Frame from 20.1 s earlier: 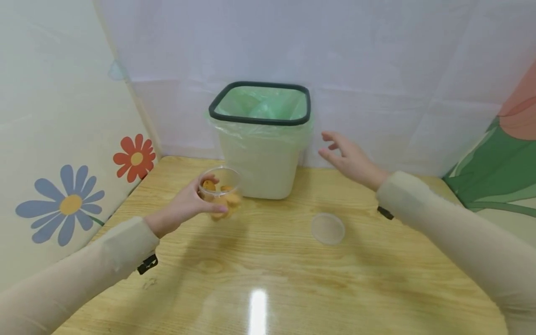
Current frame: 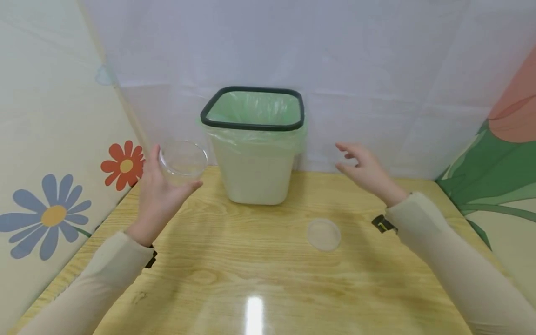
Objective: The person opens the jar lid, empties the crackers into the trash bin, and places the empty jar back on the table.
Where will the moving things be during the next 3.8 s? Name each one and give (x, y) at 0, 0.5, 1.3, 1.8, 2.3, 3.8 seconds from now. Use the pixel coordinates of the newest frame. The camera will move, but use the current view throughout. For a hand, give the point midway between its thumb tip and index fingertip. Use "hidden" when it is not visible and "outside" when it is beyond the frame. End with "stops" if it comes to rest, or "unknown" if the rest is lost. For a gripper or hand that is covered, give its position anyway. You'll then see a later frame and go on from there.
clear plastic jar: (183, 165) (189, 172) (198, 186) (206, 197) (215, 207) (226, 217)
left hand: (172, 163) (176, 168) (189, 185) (197, 196) (204, 204) (214, 215)
right hand: (326, 154) (332, 157) (334, 169) (332, 179) (329, 188) (330, 204)

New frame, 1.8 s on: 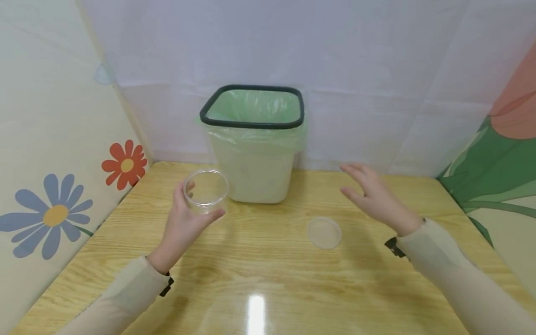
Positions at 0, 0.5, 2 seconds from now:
clear plastic jar: (206, 195) (215, 205) (227, 215)
left hand: (197, 195) (204, 203) (214, 213)
right hand: (332, 177) (329, 186) (330, 202)

